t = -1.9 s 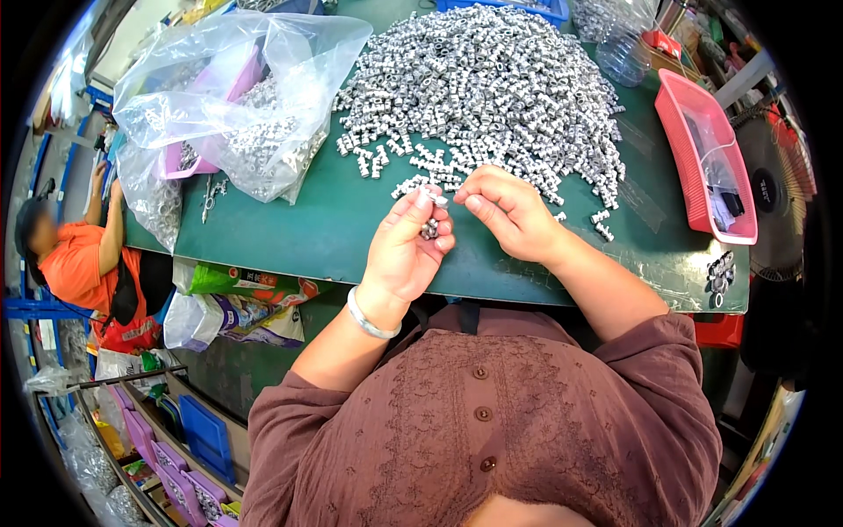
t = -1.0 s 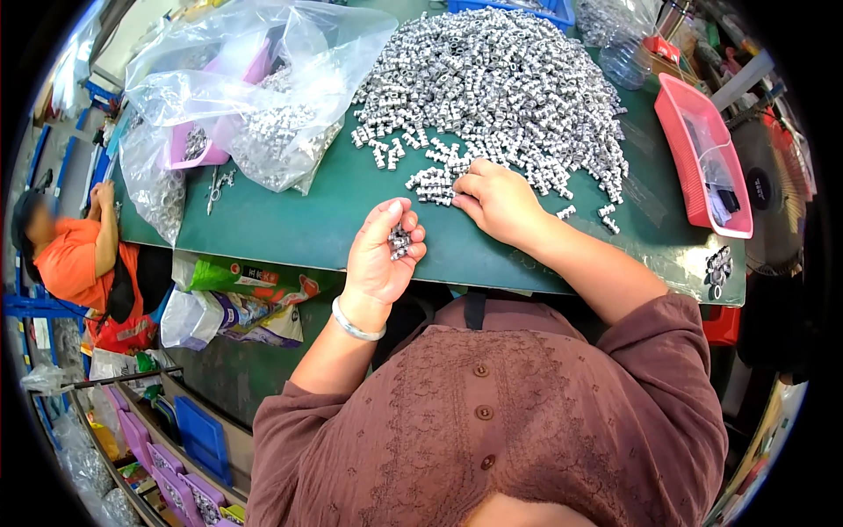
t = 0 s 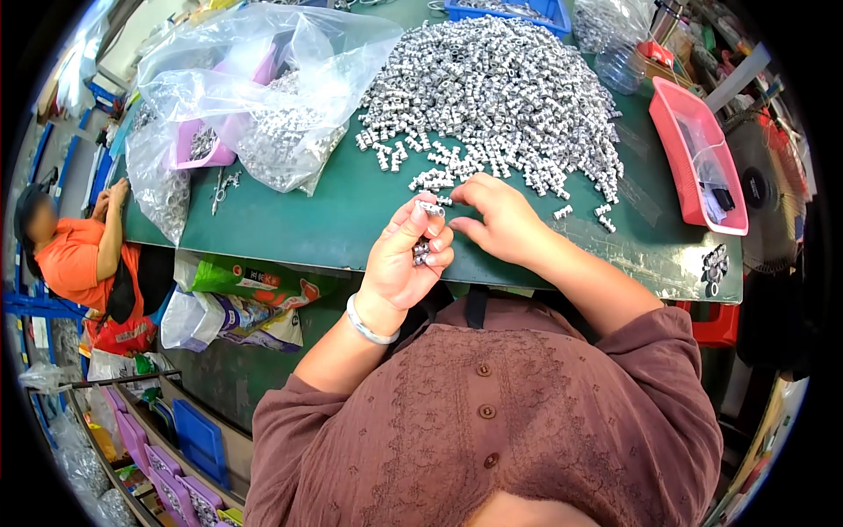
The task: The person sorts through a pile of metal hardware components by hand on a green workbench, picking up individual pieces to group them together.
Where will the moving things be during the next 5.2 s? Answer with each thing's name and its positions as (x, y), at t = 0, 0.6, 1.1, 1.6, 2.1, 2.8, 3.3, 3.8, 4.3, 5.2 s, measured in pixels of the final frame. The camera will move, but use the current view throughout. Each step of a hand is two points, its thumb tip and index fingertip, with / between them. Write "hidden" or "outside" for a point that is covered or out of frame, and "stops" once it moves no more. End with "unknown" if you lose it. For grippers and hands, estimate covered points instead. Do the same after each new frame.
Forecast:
first handful of metal fittings: (421, 249) (413, 239) (418, 246) (416, 259) (398, 257) (402, 235) (405, 246) (399, 240) (415, 253) (433, 250)
small silver fitting: (444, 200) (441, 201) (445, 215) (429, 221) (400, 214) hidden hidden hidden hidden hidden
left hand: (414, 209)/(427, 202) (397, 209)/(414, 200) (428, 221)/(436, 213) (412, 222)/(424, 209) (389, 216)/(401, 213) (430, 228)/(425, 205) (394, 207)/(409, 203) (390, 214)/(404, 205) (414, 219)/(419, 217) (447, 226)/(455, 220)
right hand: (456, 224)/(458, 201) (452, 207)/(456, 200) (464, 221)/(464, 212) (455, 218)/(452, 201) (435, 217)/(436, 203) (444, 218)/(443, 205) (446, 198)/(432, 177) (459, 209)/(448, 193) (466, 208)/(455, 196) (478, 203)/(460, 199)

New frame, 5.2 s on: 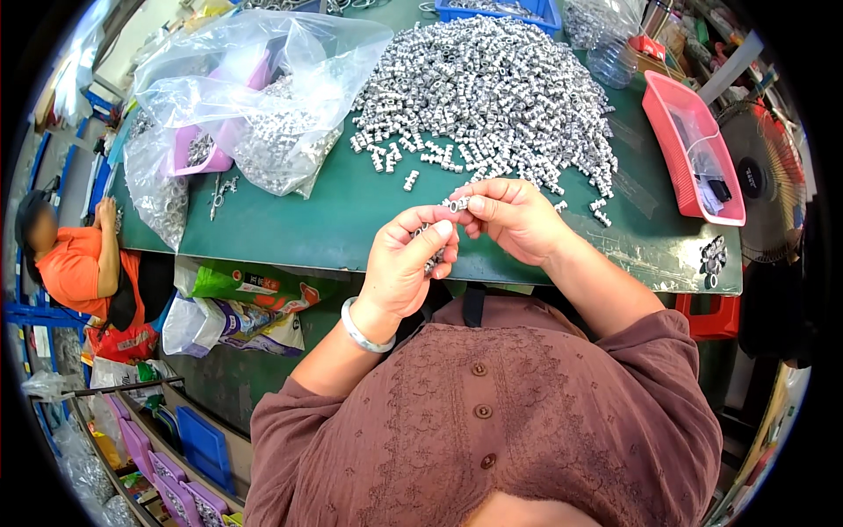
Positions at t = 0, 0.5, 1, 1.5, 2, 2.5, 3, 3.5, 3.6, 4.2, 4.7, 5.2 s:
first handful of metal fittings: (429, 248) (425, 246) (417, 248) (404, 244) (420, 253) (416, 252) (408, 242) (415, 254) (421, 252) (432, 248) (425, 250) (420, 248)
small silver fitting: (456, 204) (440, 209) (425, 212) hidden hidden hidden hidden hidden hidden hidden hidden hidden
small silver fitting: hidden hidden (443, 206) (439, 210) (435, 210) (432, 218) hidden hidden hidden hidden hidden hidden
small silver fitting: hidden hidden hidden hidden hidden hidden hidden (467, 197) (462, 200) (458, 212) (440, 212) hidden
left hand: (443, 224)/(451, 218) (418, 206)/(432, 213) (410, 209)/(426, 220) (394, 216)/(408, 209) (421, 216)/(425, 215) (415, 218)/(426, 205) (398, 214)/(417, 205) (422, 225)/(422, 216) (429, 226)/(429, 217) (437, 215)/(442, 213) (422, 211)/(436, 217) (418, 218)/(427, 208)
right hand: (473, 200)/(456, 197) (461, 219)/(446, 206) (472, 199)/(463, 189) (455, 213)/(449, 198) (457, 215)/(456, 208) (475, 206)/(471, 192) (479, 217)/(479, 201) (466, 208)/(465, 186) (463, 211)/(464, 192) (469, 219)/(477, 205) (486, 202)/(485, 192) (481, 213)/(488, 206)

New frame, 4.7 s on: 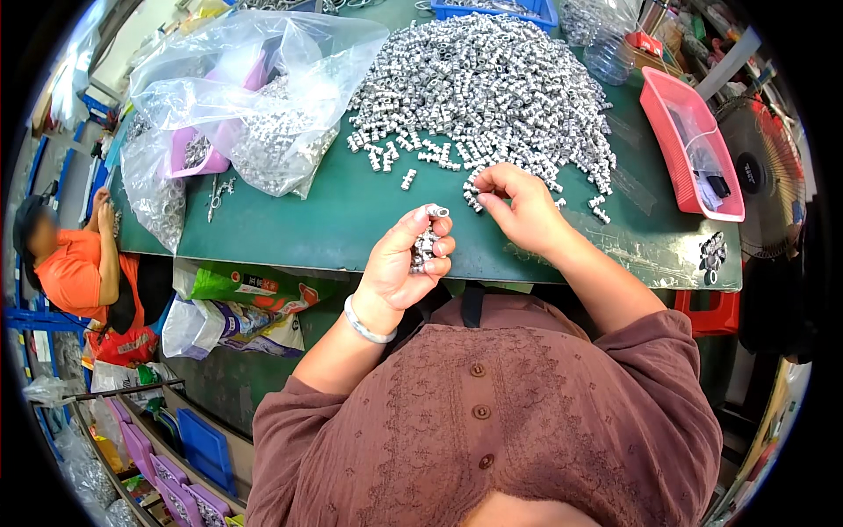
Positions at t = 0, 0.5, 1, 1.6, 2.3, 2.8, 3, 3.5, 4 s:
small silver fitting: (473, 202) (468, 201) (452, 216) (429, 212) hidden hidden hidden hidden hidden
small silver fitting: hidden hidden hidden (471, 189) (477, 197) (463, 203) (458, 207) (436, 213) hidden
small silver fitting: hidden hidden hidden hidden hidden hidden hidden (482, 182) (481, 204)
left hand: (419, 210)/(433, 216) (415, 217)/(423, 207) (441, 222)/(444, 204) (415, 205)/(429, 207) (407, 203)/(425, 202) (430, 219)/(436, 208) (438, 216)/(445, 204) (422, 208)/(439, 208) (420, 208)/(433, 209)
right hand: (483, 200)/(482, 190) (478, 211)/(485, 204) (469, 220)/(465, 217) (484, 200)/(484, 183) (487, 202)/(490, 194) (481, 205)/(484, 199) (477, 209)/(479, 204) (487, 192)/(484, 176) (496, 202)/(489, 193)

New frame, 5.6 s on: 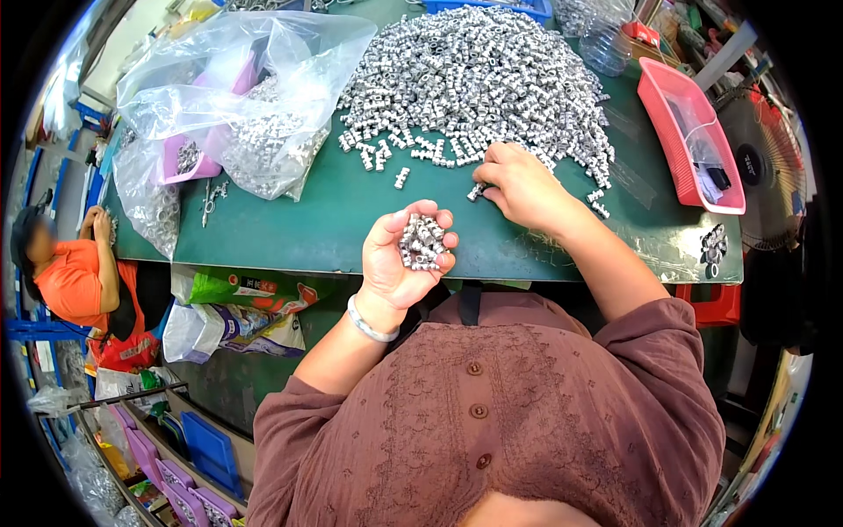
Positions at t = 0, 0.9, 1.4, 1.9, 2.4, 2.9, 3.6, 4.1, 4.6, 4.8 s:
first handful of metal fittings: (421, 242) (436, 245) (428, 245) (433, 243) (423, 246) (435, 238) (418, 234) (403, 213) hidden hidden
small silver fitting: (476, 192) (452, 202) (440, 213) hidden hidden hidden hidden hidden hidden hidden
small silver fitting: hidden hidden hidden hidden (439, 174) (445, 200) (417, 202) hidden hidden hidden
left hand: (406, 205)/(426, 208) (435, 209)/(440, 200) (422, 210)/(434, 207) (425, 220)/(435, 214) (424, 223)/(424, 209) (425, 201)/(434, 194) (404, 197)/(421, 200) (386, 175)/(404, 179) (260, 34)/(253, 38) (259, 83)/(248, 86)
right hand: (490, 191)/(483, 178) (470, 194)/(462, 194) (476, 195)/(463, 194) (469, 172)/(465, 160) (454, 179)/(453, 172) (458, 209)/(448, 197) (485, 176)/(478, 159) (475, 176)/(473, 139) (484, 156)/(491, 122) (481, 171)/(486, 139)

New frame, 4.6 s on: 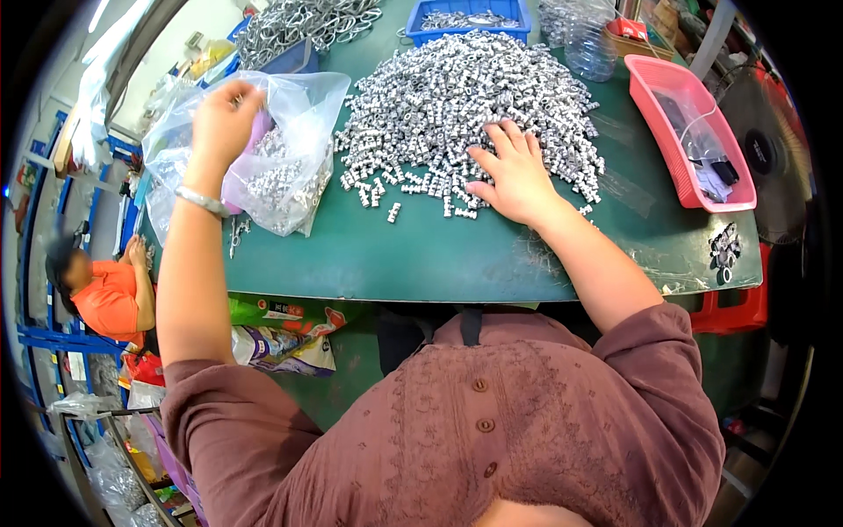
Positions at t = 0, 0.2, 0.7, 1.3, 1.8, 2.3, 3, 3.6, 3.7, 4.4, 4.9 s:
pile of metal fittings: (469, 112) (469, 112) (480, 113) (473, 116) (468, 119) (478, 125) (471, 132) stops
small silver fitting: hidden hidden hidden hidden hidden hidden hidden (477, 186) (467, 198) (462, 215) (444, 213)
left hand: (260, 94)/(256, 95) (269, 131)/(261, 134) (395, 161)/(387, 134) (440, 179)/(419, 146) (371, 102)/(349, 99) (405, 150)/(388, 136) (379, 129)/(356, 123) (450, 201)/(442, 167) (463, 211)/(457, 178) (442, 216)/(452, 208) (432, 212)/(444, 214)
right hand: (476, 184)/(480, 150) (473, 198)/(476, 166) (484, 181)/(495, 152) (481, 192)/(493, 157) (486, 181)/(497, 164) (489, 184)/(494, 168) (483, 185)/(474, 168) (484, 186)/(476, 174) (481, 193)/(472, 181) (482, 227)/(475, 191) (506, 248)/(515, 237)

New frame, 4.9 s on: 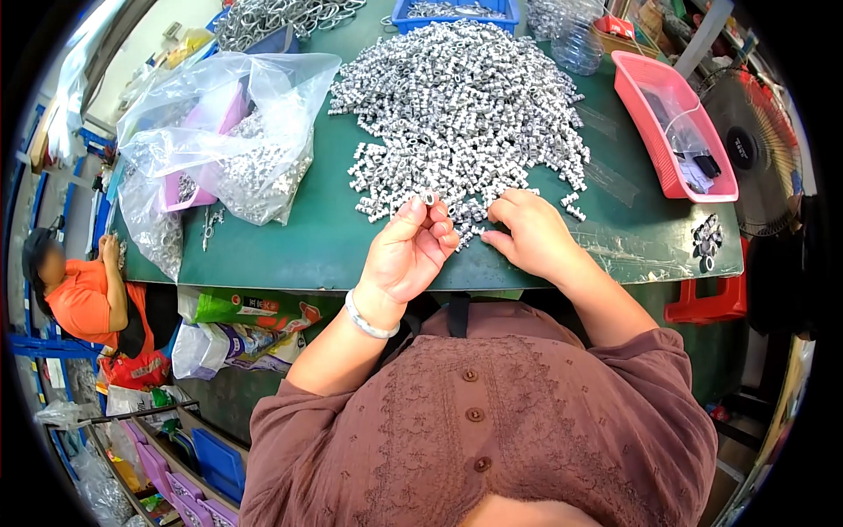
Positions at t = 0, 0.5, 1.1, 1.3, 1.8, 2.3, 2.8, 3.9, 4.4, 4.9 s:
second handful of metal fittings: hidden hidden hidden hidden (430, 238) (434, 250) (430, 250) (427, 250) (427, 253) (405, 251)
small silver fitting: hidden (480, 233) (468, 233) (453, 223) hidden hidden hidden hidden hidden hidden
small silver fitting: hidden hidden hidden hidden (469, 240) (471, 233) (437, 225) hidden hidden hidden
small silver fitting: hidden hidden hidden hidden hidden hidden hidden (463, 236) (432, 230) hidden
left hand: (418, 198)/(430, 200) (426, 224)/(434, 213) (451, 228)/(461, 224) (438, 220)/(451, 223) (421, 225)/(436, 223) (466, 246)/(465, 229) (424, 217)/(438, 225) (455, 249)/(452, 229) (418, 224)/(435, 224) (396, 235)/(405, 226)
right hand: (491, 236)/(500, 224) (496, 239)/(499, 233) (487, 244)/(487, 232) (483, 249)/(482, 234) (484, 241)/(488, 237) (489, 234)/(490, 231) (467, 257)/(466, 243) (477, 239)/(474, 232) (463, 252)/(458, 236) (459, 243)/(466, 231)

